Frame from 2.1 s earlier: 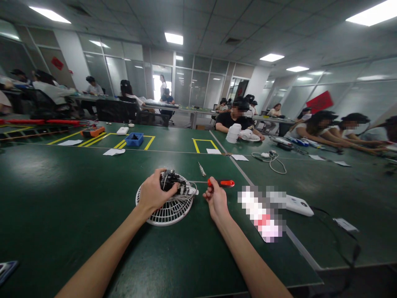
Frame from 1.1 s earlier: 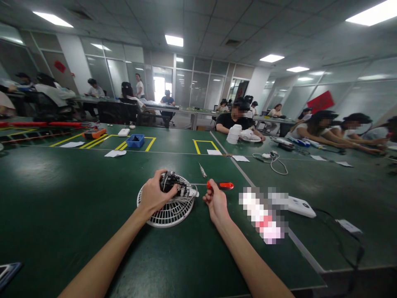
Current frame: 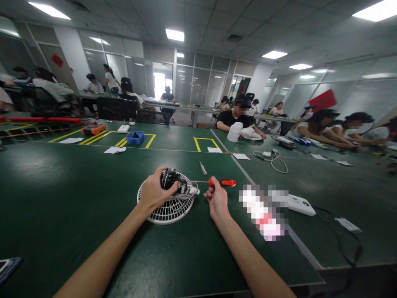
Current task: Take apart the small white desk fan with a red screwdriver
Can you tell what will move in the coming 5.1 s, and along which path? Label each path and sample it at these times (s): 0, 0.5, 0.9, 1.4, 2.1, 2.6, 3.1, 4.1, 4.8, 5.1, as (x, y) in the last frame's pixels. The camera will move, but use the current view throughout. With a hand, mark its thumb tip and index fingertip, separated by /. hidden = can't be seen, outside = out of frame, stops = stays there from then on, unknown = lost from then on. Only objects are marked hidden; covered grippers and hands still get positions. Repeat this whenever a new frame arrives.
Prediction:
right hand: (211, 175)/(212, 185) (211, 175)/(212, 185) (211, 174)/(211, 185) (209, 175)/(209, 185) (209, 177)/(210, 178) (210, 173)/(212, 180) (208, 178)/(214, 178) (208, 176)/(212, 179) (211, 174)/(214, 179) (211, 178)/(217, 177)

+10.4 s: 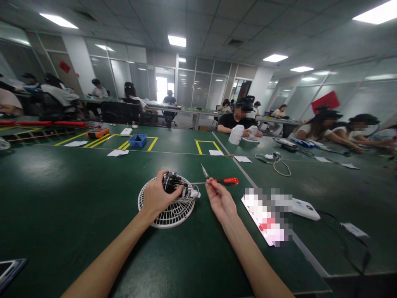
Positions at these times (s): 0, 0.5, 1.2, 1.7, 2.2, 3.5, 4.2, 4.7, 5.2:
right hand: (210, 181)/(216, 180) (211, 177)/(214, 183) (209, 179)/(213, 180) (204, 183)/(211, 184) (205, 183)/(222, 180) (203, 181)/(211, 182) (201, 183)/(212, 183) (201, 184)/(209, 181) (201, 187)/(210, 181)

